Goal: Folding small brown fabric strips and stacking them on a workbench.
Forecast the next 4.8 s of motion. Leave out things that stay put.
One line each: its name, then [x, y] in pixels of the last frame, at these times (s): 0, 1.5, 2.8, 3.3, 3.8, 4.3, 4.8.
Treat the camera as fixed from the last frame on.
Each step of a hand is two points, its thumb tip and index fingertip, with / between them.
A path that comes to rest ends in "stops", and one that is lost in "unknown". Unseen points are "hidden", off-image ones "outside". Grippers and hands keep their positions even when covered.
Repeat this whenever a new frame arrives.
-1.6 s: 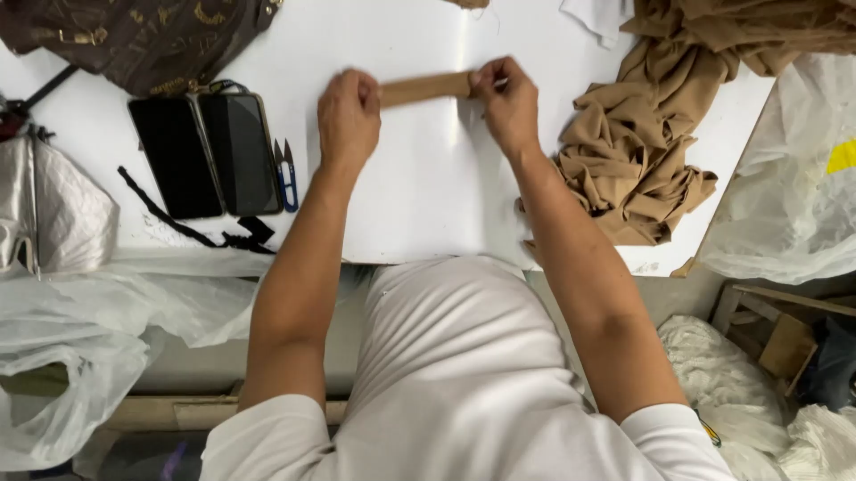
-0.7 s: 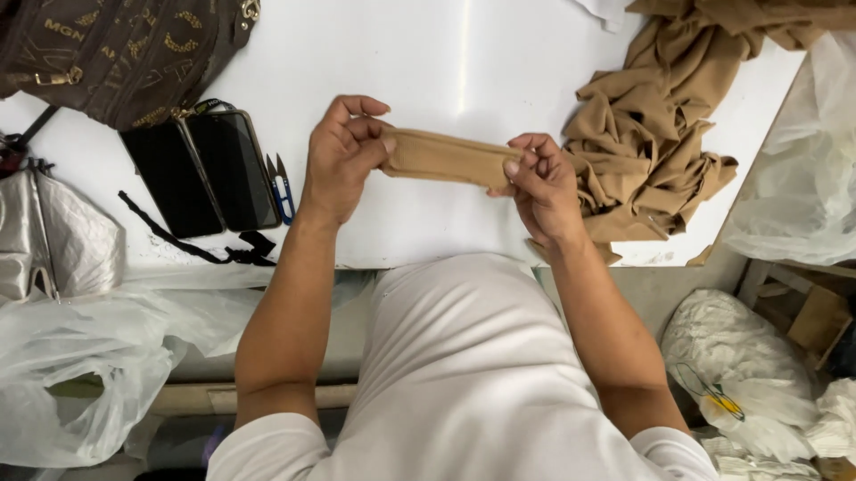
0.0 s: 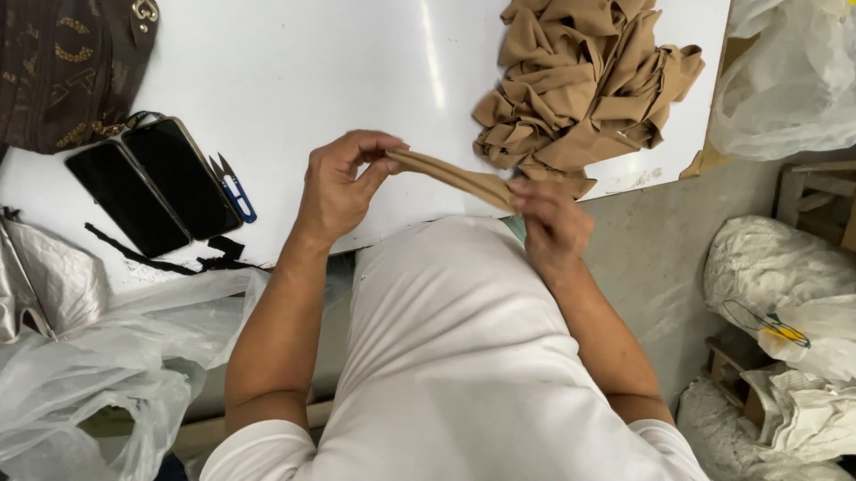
brown fabric strip: [452, 179] [377, 101] [262, 152] [258, 140] stops
brown fabric strip: [455, 170] [380, 86] [380, 86] [381, 83] hidden hidden hidden
brown fabric strip: hidden hidden hidden hidden hidden [572, 162] [632, 157]
left hand: [394, 160]/[399, 144] [321, 109]/[301, 82] [264, 194]/[259, 189] [414, 128]/[399, 87] unknown
right hand: [514, 195]/[509, 204] [429, 109]/[436, 110] [256, 95]/[236, 89] [554, 146]/[546, 141] [575, 198]/[578, 190] [612, 149]/[612, 152] [628, 174]/[637, 135]

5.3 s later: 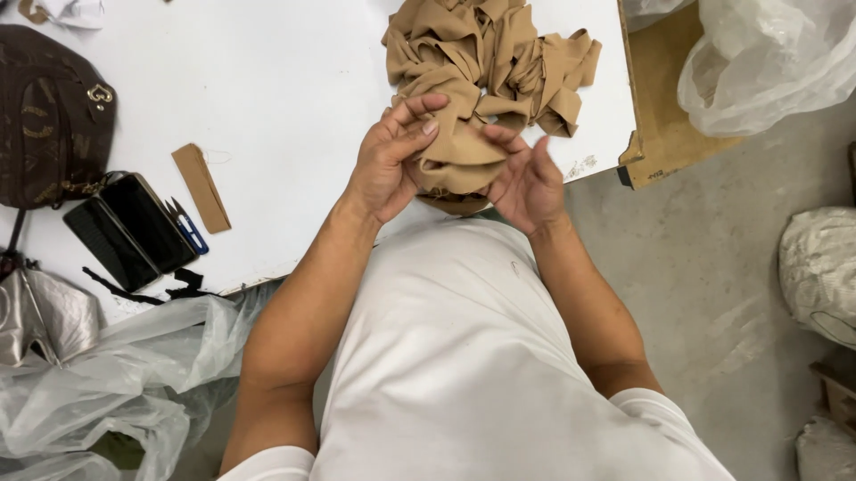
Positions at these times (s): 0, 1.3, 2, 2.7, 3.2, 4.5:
brown fabric strip: [459, 154] [490, 195] [466, 201] [433, 181] [401, 188] [416, 191]
left hand: [436, 124]/[442, 100] [444, 193]/[449, 139] [438, 210]/[434, 169] [390, 183]/[388, 175] [346, 164]/[344, 155] [372, 199]/[372, 187]
right hand: [543, 140]/[488, 128] [533, 152]/[526, 180] [528, 193]/[495, 200] [482, 189]/[478, 158] [447, 226]/[458, 194] [451, 184]/[457, 169]

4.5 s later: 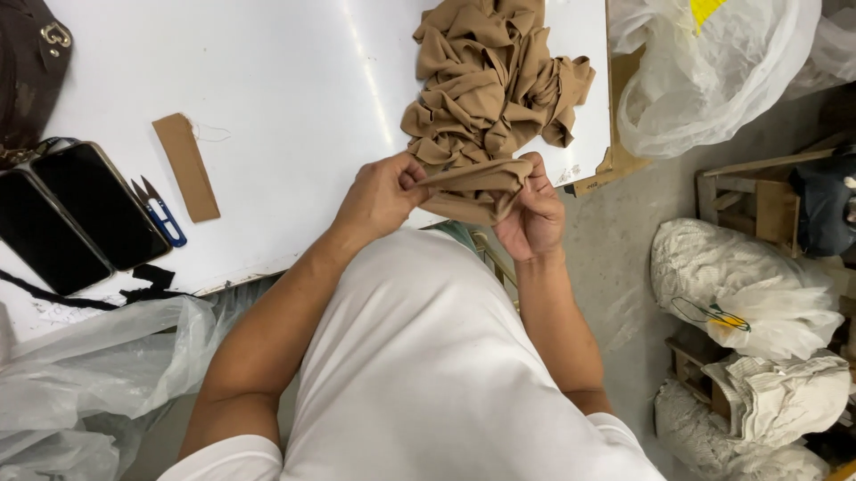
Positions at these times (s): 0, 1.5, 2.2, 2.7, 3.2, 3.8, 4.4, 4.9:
brown fabric strip: [475, 188] [341, 110] outside outside stops
brown fabric strip: hidden hidden hidden hidden hidden [510, 154] [558, 164] [557, 184]
left hand: [426, 193]/[422, 181] [288, 122]/[280, 96] outside [264, 85]/[259, 73] [458, 150]/[454, 146] [505, 144]/[504, 138] [562, 122]/[558, 138] [519, 166]/[526, 144]
right hand: [521, 183]/[526, 170] [391, 97]/[390, 82] outside [536, 63]/[549, 54] [512, 166]/[531, 154] [519, 184]/[537, 164] [557, 162]/[543, 153] [587, 168]/[568, 169]

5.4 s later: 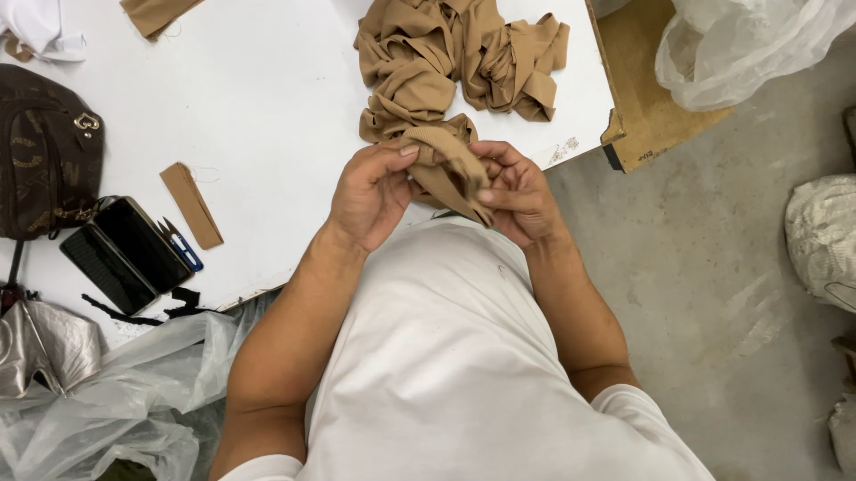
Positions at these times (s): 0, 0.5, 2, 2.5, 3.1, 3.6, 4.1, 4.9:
brown fabric strip: [448, 170] [445, 186] [171, 16] [169, 4] stops
brown fabric strip: hidden hidden hidden hidden hidden [421, 77] [354, 94] [368, 126]
left hand: [415, 152]/[432, 158] [404, 146]/[406, 168] [147, 46]/[135, 35] [153, 51]/[125, 34] [365, 146]/[363, 145] [415, 71]/[414, 79] [332, 59]/[334, 72] [301, 103]/[317, 99]
right hand: [480, 196]/[475, 146] [496, 190]/[469, 158] outside [258, 5]/outside [492, 172]/[511, 161] [523, 189]/[535, 184] [417, 170]/[443, 116] [419, 148]/[403, 136]

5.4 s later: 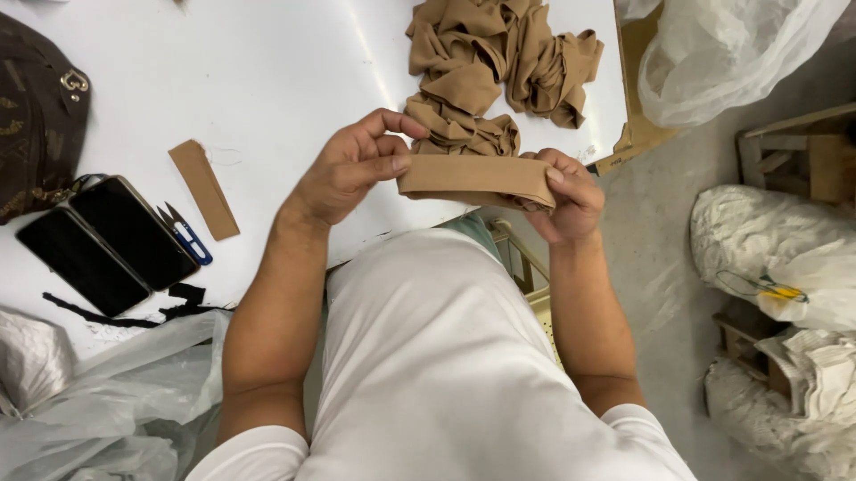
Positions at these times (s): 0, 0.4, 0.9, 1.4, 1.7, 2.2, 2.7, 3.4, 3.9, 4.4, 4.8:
brown fabric strip: [475, 180] [348, 122] outside outside stops
brown fabric strip: hidden hidden hidden hidden hidden hidden [497, 144] [512, 153] [485, 143] [323, 193] [301, 200]
left hand: [406, 163]/[416, 129] [294, 132]/[293, 112] outside outside [265, 92]/[257, 78] [470, 143]/[471, 140] [507, 133]/[498, 127] [508, 129]/[504, 128] [461, 104]/[470, 109] [269, 188]/[290, 194] [265, 209]/[250, 216]
right hand: [549, 176]/[545, 185] [397, 108]/[401, 117] outside outside [553, 51]/[569, 38] [526, 174]/[537, 161] [516, 162]/[522, 149] [546, 138]/[536, 139] [536, 139]/[527, 130] [537, 145]/[555, 120] [542, 158]/[548, 147]

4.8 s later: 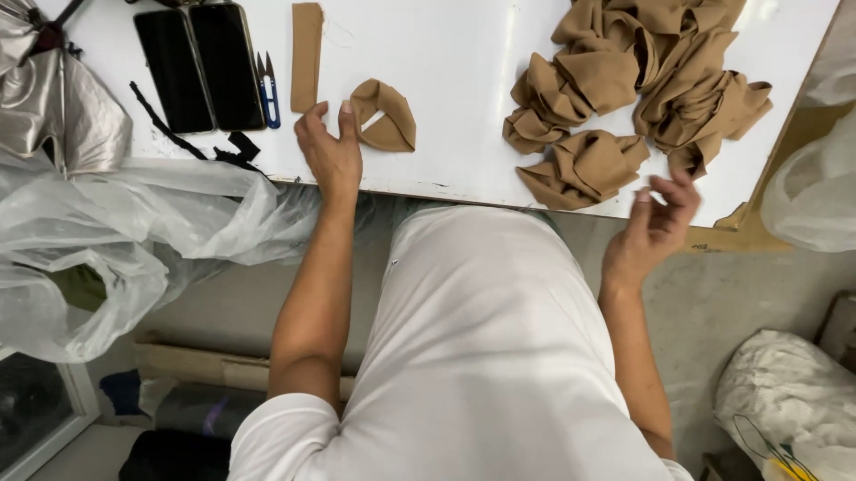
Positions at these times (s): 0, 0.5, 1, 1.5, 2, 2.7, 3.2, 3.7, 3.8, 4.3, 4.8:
brown fabric strip: [384, 116] [386, 128] [424, 25] [388, 23] [430, 38] outside outside outside [417, 14] [389, 127] [311, 70]
left hand: [348, 107]/[331, 108] [372, 131]/[369, 131] outside/[362, 6] outside [376, 4]/[381, 22] outside outside outside outside [351, 144]/[344, 129] [305, 117]/[286, 104]
right hand: [643, 187]/[656, 180] [395, 122]/[405, 96] [491, 33]/[495, 35] [432, 91]/[429, 71] [495, 56]/[488, 61] outside outside outside [490, 16]/[482, 22] [426, 100]/[423, 83] [324, 16]/[302, 2]

